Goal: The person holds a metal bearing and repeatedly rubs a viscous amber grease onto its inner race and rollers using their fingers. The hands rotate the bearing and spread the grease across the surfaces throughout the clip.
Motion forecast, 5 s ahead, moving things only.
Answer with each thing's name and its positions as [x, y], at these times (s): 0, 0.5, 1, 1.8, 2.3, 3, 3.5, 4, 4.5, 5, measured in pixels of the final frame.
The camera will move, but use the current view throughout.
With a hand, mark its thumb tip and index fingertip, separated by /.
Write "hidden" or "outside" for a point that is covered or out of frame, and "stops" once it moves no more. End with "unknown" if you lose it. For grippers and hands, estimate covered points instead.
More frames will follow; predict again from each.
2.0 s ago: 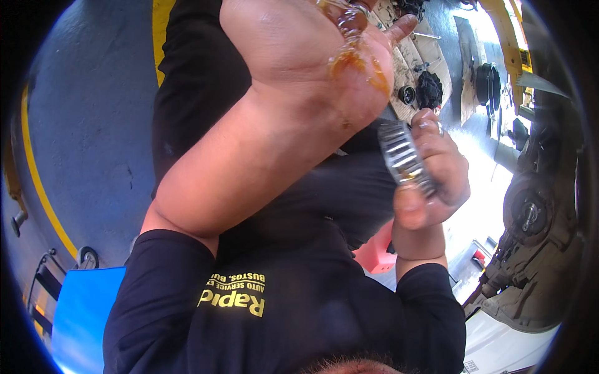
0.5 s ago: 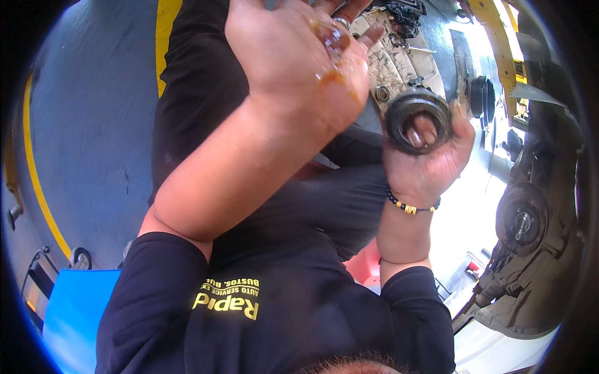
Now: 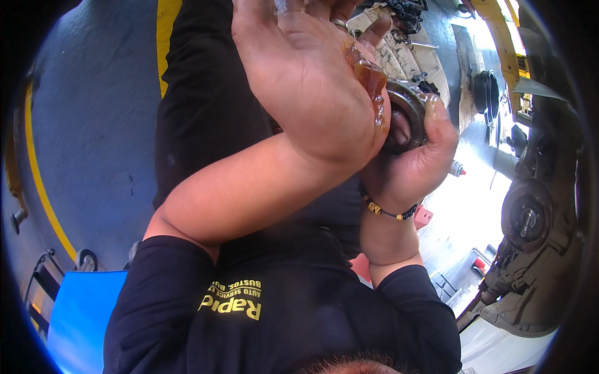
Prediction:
tapered metal roller bearing: [401, 116] [408, 135] [431, 112] [434, 101] [417, 117] [440, 108] [458, 115] [456, 116] [472, 131] [456, 106]
left hand: [228, 13]/outside outside [277, 15]/[359, 11] outside/[366, 3] outside outside [418, 104]/[463, 96] [443, 75]/[447, 44] [444, 103]/[449, 97] [438, 89]/[434, 79]
right hand: [430, 99]/[413, 92] [433, 130]/[421, 126] [478, 116]/[458, 84] [489, 106]/[464, 68] [454, 138]/[428, 121] [484, 114]/[467, 95] [493, 114]/[483, 94] [498, 117]/[478, 95] [509, 105]/[473, 91] [498, 99]/[476, 82]

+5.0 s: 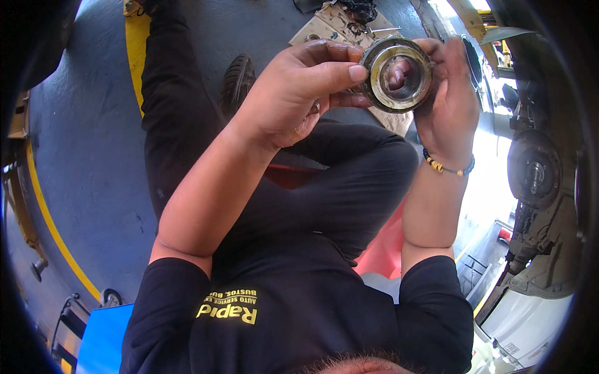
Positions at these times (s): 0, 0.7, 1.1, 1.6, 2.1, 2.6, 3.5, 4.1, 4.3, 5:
tapered metal roller bearing: [396, 75] [369, 70] [364, 60] [318, 12] [311, 14] [341, 14] [413, 100] [397, 112] [384, 112] [351, 143]
left hand: [359, 65]/[363, 57] [354, 68]/[352, 63] [357, 75]/[350, 63] [285, 24]/[306, 17] [275, 25]/[293, 23] [299, 25]/[327, 16] [282, 12]/[335, 19] [221, 39]/[293, 18] [217, 47]/[288, 24] [232, 45]/[299, 29]
right hand: [443, 51]/[415, 43] [371, 121]/[368, 84] [408, 100]/[365, 60] [305, 153]/[320, 77] [304, 155]/[317, 84] [447, 134]/[427, 80] [467, 102]/[427, 46] [454, 126]/[441, 77] [436, 133]/[433, 79] [358, 173]/[409, 109]

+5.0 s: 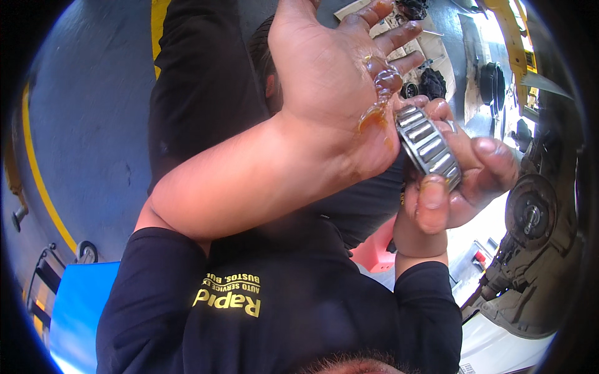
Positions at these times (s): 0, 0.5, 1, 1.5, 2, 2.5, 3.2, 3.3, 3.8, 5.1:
tapered metal roller bearing: [427, 148] [450, 115] [425, 115] [438, 129] [432, 125] [445, 159] [421, 136] [416, 146] [432, 116] [454, 97]
left hand: outside/[398, 7] outside outside outside outside outside outside outside outside outside
right hand: [431, 182]/[487, 137] [497, 139]/[503, 92] [442, 135]/[462, 89] [450, 159]/[501, 113] [440, 157]/[487, 119] [447, 180]/[502, 157] [421, 181]/[487, 129] [414, 201]/[476, 150] [442, 142]/[507, 89] [461, 125]/[492, 103]

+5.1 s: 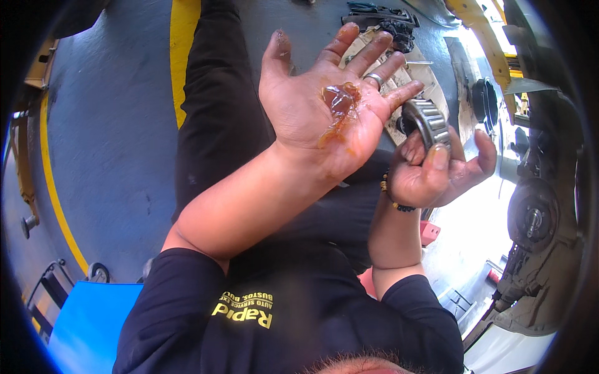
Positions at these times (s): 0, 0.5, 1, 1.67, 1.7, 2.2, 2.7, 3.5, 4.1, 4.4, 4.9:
tapered metal roller bearing: [427, 127] [434, 145] [406, 145] [392, 162] [389, 163] [415, 173] [398, 163] [399, 188] [426, 171] [440, 182] [443, 183]
left hand: [274, 37]/[358, 28] [265, 33]/[352, 25] [257, 37]/[340, 27] [260, 50]/[340, 42] [259, 51]/[340, 43] [272, 32]/[347, 27] [323, 52]/[385, 67] [305, 29]/[372, 37] [414, 74]/[424, 110] [417, 92]/[428, 118] [410, 78]/[428, 123]
right hand: [432, 149]/[462, 124] [456, 156]/[483, 121] [452, 140]/[443, 90] [399, 189]/[440, 143] [395, 194]/[435, 147] [419, 217]/[469, 167] [402, 195]/[433, 150] [380, 200]/[366, 250] [406, 195]/[395, 229] [391, 251]/[396, 240] [393, 249]/[398, 242]

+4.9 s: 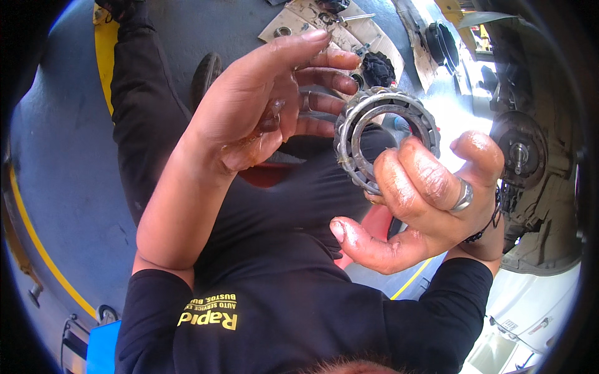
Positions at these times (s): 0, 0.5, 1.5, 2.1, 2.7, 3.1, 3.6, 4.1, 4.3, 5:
tapered metal roller bearing: [387, 138] [378, 147] [308, 146] [337, 124] [320, 132] [309, 156] [352, 95] [316, 111] [299, 125] [326, 106]
left hand: [302, 24]/[352, 70] [222, 9]/[323, 11] [221, 41]/[304, 28] [219, 38]/[310, 16] [217, 45]/[300, 20] [202, 46]/[290, 18] [169, 47]/[243, 7] [155, 64]/[217, 23] [159, 65]/[215, 27] [182, 42]/[250, 13]
right hand: [343, 231]/[338, 225] [362, 201]/[367, 200] [300, 184]/[313, 147] [338, 162]/[432, 84] [318, 163]/[412, 88] [306, 197]/[366, 122] [413, 90]/[396, 33] [327, 124]/[377, 54] [303, 159]/[348, 92] [351, 121]/[391, 43]

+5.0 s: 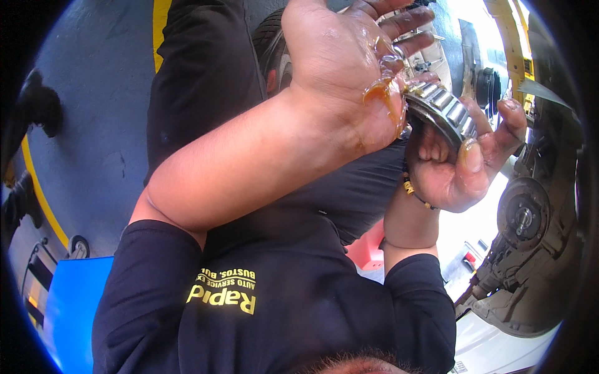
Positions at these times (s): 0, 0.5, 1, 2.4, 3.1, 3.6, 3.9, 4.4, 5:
tapered metal roller bearing: [440, 118] [418, 152] [438, 105] [418, 96] [385, 117] [443, 109] [435, 114] [420, 116] [435, 124]
left hand: outside outside/[412, 21] outside outside outside outside outside/[418, 5] outside/[421, 11] outside
right hand: [474, 148]/[502, 96] [407, 175]/[479, 129] [471, 135]/[505, 96] [460, 108]/[467, 67] [403, 136]/[443, 102] [501, 136]/[504, 103] [487, 133]/[493, 104] [448, 137]/[469, 104] [433, 150]/[474, 135]

